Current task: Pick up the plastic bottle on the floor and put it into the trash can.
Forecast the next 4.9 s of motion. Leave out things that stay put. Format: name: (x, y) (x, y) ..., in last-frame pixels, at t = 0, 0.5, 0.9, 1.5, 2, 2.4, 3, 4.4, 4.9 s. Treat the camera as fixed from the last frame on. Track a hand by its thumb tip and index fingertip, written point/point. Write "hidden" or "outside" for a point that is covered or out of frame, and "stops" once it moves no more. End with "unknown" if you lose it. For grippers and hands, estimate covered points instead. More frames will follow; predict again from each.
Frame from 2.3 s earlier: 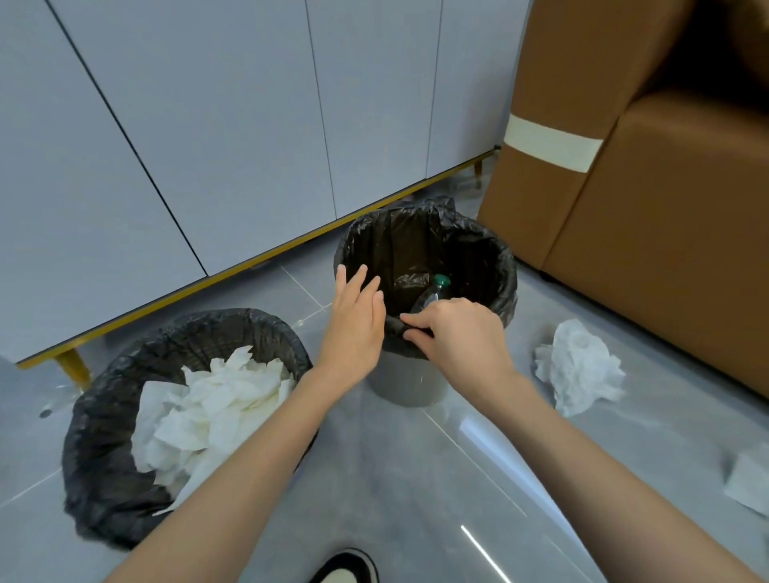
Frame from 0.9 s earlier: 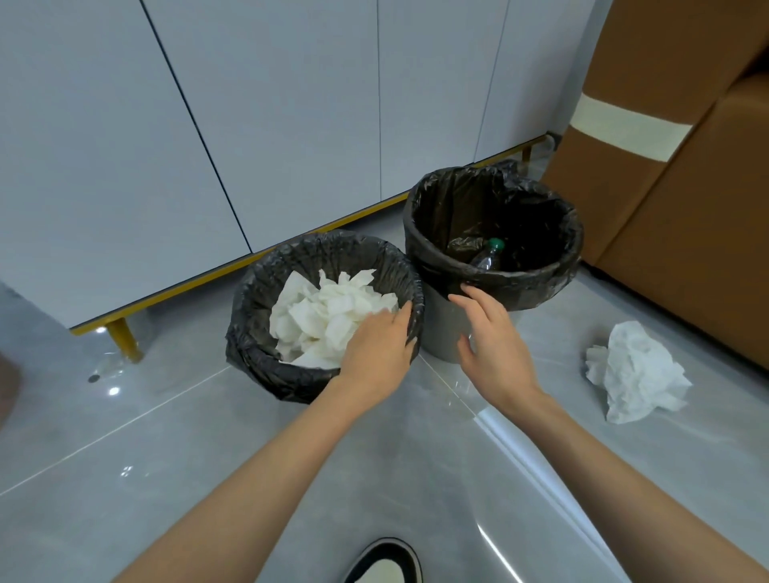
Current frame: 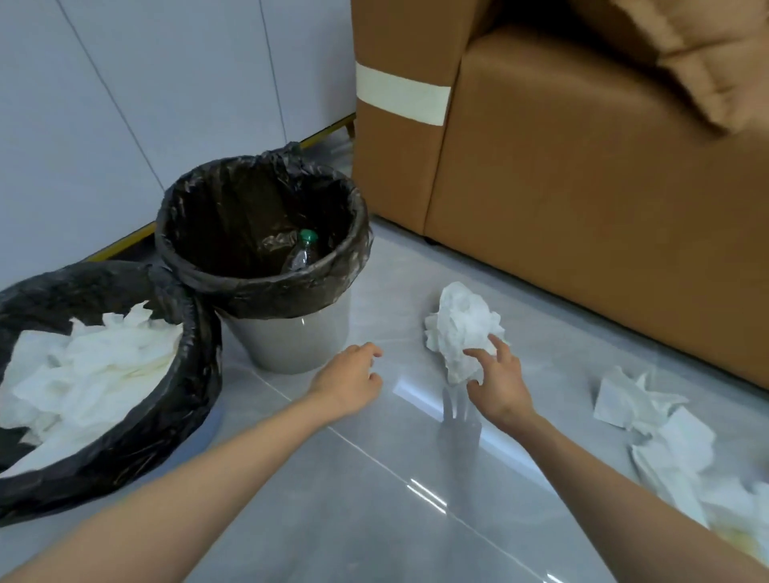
white tissue: hidden (452, 364) (450, 369) (415, 419) (400, 388) (392, 372) (386, 400) (330, 439) (352, 467)
white tissue: hidden hidden hidden (459, 325) (459, 325) (459, 325) (434, 374) (393, 433) (387, 462)
left hand: (374, 371)/(379, 352) (387, 359)/(392, 341) (393, 368)/(398, 349) (387, 403)/(394, 373) (388, 380)/(397, 378) (378, 365)/(388, 360) (369, 395)/(383, 391) (309, 438)/(322, 443) (331, 472)/(336, 462)
right hand: (478, 380)/(466, 350) (462, 362)/(461, 336) (450, 375)/(435, 360) (439, 429)/(436, 416) (414, 388)/(421, 372) (466, 355)/(454, 345) (447, 358)/(447, 353) (401, 425)/(384, 426) (400, 475)/(395, 456)

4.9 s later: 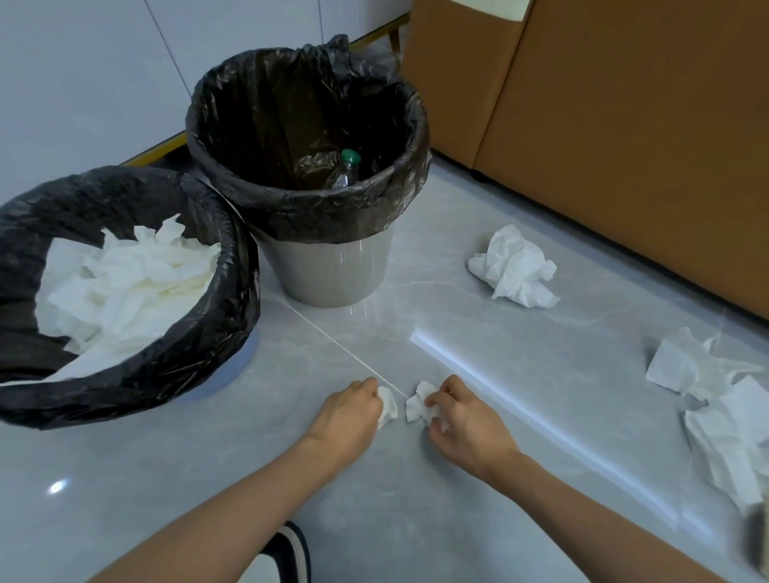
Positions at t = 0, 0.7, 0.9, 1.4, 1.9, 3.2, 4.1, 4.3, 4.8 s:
white tissue: (384, 405) (359, 388) (318, 321) (94, 243) hidden hidden hidden hidden hidden
white tissue: (422, 404) (402, 359) (342, 293) (123, 228) hidden hidden hidden hidden hidden
white tissue: (518, 266) (518, 266) (518, 266) (518, 266) (518, 266) (518, 266) (423, 362) (400, 376) (376, 371)
left hand: (364, 408)/(369, 399) (346, 384)/(359, 373) (316, 317)/(327, 293) (80, 256)/(84, 212) (127, 230)/(130, 175) (425, 298)/(432, 282) (432, 383)/(434, 326) (399, 363)/(420, 329) (359, 357)/(395, 329)
right hand: (434, 417)/(429, 399) (408, 368)/(421, 361) (351, 302)/(361, 293) (139, 247)/(136, 201) (240, 229)/(220, 204) (507, 297)/(499, 286) (449, 355)/(459, 347) (453, 341)/(453, 330) (510, 340)/(503, 348)

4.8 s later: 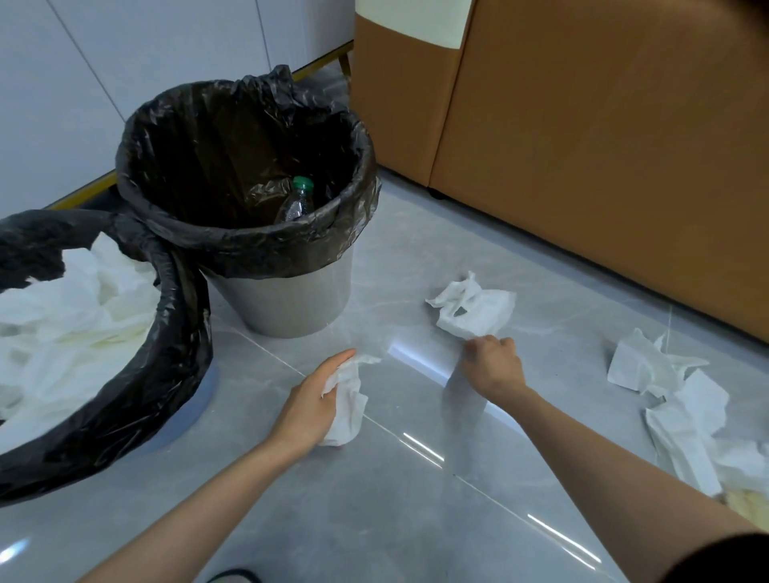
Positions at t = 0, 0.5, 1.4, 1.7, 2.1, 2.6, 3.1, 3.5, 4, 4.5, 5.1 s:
white tissue: (345, 400) (336, 417) (338, 393) (292, 339) (37, 274) (55, 322) (78, 311) hidden hidden hidden hidden
white tissue: (481, 314) (414, 432) (375, 389) (300, 341) (33, 271) (33, 309) (50, 305) hidden hidden hidden hidden
white tissue: (679, 445) (679, 445) (679, 445) (679, 445) (679, 445) (679, 445) (679, 445) (679, 445) (679, 445) (673, 436) (542, 447)
left hand: (325, 388)/(360, 356) (313, 419)/(350, 379) (313, 408)/(337, 379) (245, 362)/(273, 314) outside (11, 359)/(12, 326) outside/(17, 277) (230, 305)/(249, 265) (417, 350)/(431, 329) (529, 382)/(532, 362) (545, 460)/(548, 401)
right hand: (477, 356)/(470, 364) (440, 401)/(427, 396) (399, 387)/(397, 385) (320, 336)/(313, 340) (87, 248)/(48, 244) (102, 334)/(112, 333) (125, 297)/(98, 292) (303, 311)/(280, 302) (541, 383)/(519, 368) (662, 473)/(663, 451) (553, 448)/(546, 437)

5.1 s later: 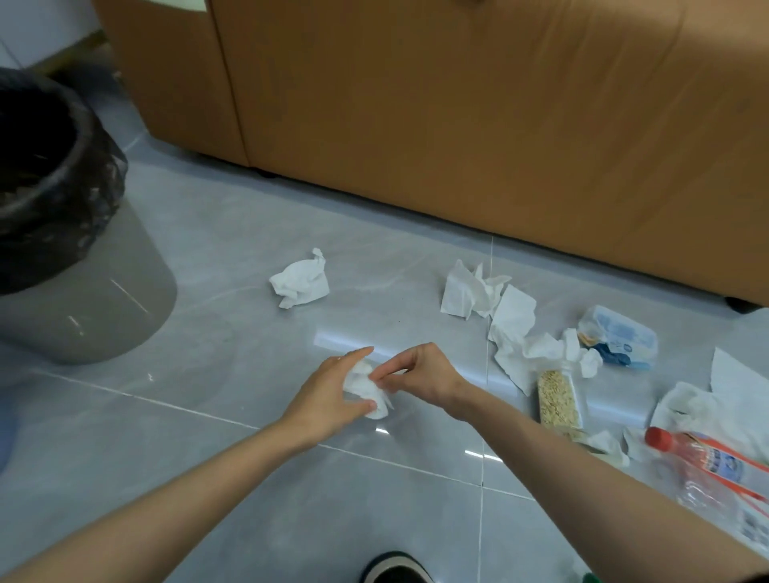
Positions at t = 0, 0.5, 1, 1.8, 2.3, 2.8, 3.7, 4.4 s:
white tissue: (367, 388) (354, 333) (325, 334) (223, 404) (221, 427) outside outside hidden
white tissue: (458, 292) (458, 292) (405, 312) (297, 375) (280, 408) outside outside hidden
left hand: (374, 399)/(373, 346) (347, 323)/(353, 301) (316, 326)/(317, 303) (251, 429)/(239, 384) (219, 422)/(222, 419) outside outside outside
right hand: (381, 387)/(372, 378) (460, 309)/(458, 294) (427, 305)/(419, 299) (299, 396)/(288, 363) (268, 410)/(271, 403) outside outside outside

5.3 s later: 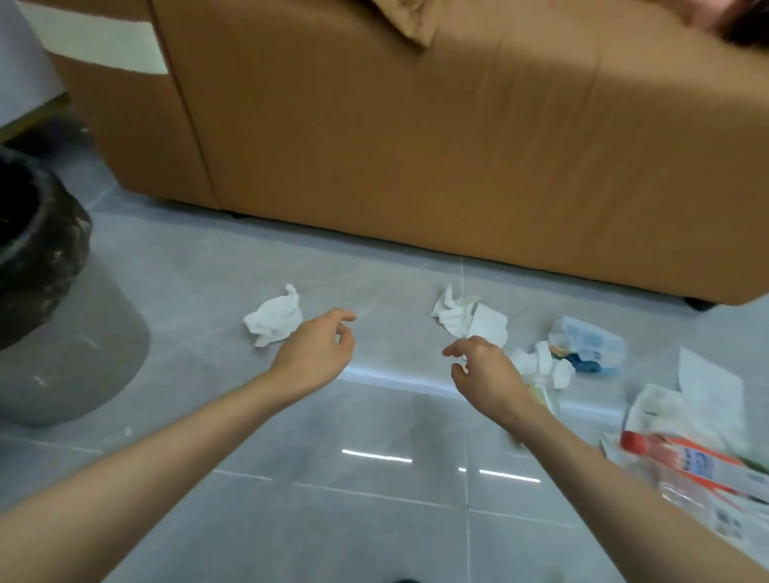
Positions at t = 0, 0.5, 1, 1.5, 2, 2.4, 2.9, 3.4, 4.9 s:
white tissue: hidden (504, 374) (392, 437) (404, 451) (352, 458) (295, 429) (289, 428) (13, 308) outside
white tissue: (488, 325) (488, 325) (488, 325) (488, 325) (444, 358) (362, 420) (364, 432) (121, 278) outside
left hand: (344, 332)/(353, 316) (433, 355)/(440, 333) (376, 404)/(397, 361) (411, 427)/(421, 409) (307, 502)/(333, 467) (289, 423)/(298, 409) (285, 422)/(292, 396) (30, 312)/(49, 279) outside
right hand: (458, 364)/(443, 350) (489, 410)/(489, 395) (435, 455)/(407, 451) (480, 375)/(479, 355) (442, 391)/(433, 391) (364, 425)/(349, 408) (369, 429)/(372, 426) (102, 296)/(88, 293) outside

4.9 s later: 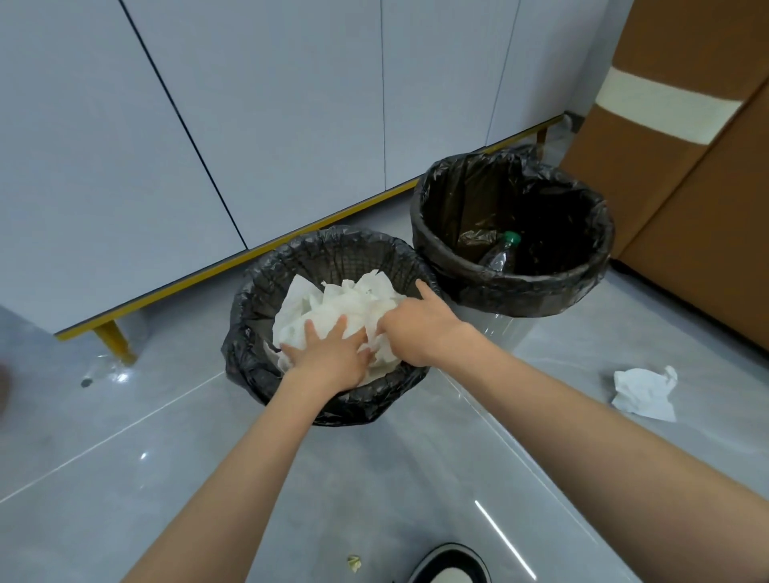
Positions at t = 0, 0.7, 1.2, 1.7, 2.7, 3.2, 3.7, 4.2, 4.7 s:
crumpled white tissue: (644, 393) (644, 393) (644, 393) (646, 391) (633, 448) (609, 475) (608, 395) (439, 243) (349, 307)
crumpled white tissue: outside outside outside outside outside (714, 531) (629, 419) (472, 277) (370, 310)
left hand: (367, 346)/(366, 331) (549, 291)/(565, 243) (617, 376)/(625, 353) (593, 417)/(601, 389) (633, 484)/(651, 460) (605, 480)/(609, 471) (624, 410)/(632, 388) (463, 269)/(461, 254) (342, 329)/(342, 307)
right hand: (399, 331)/(384, 335) (577, 336)/(542, 323) (690, 437)/(662, 410) (648, 445)/(619, 417) outside (738, 539)/(732, 519) (636, 426)/(644, 420) (471, 266)/(464, 257) (382, 319)/(370, 329)

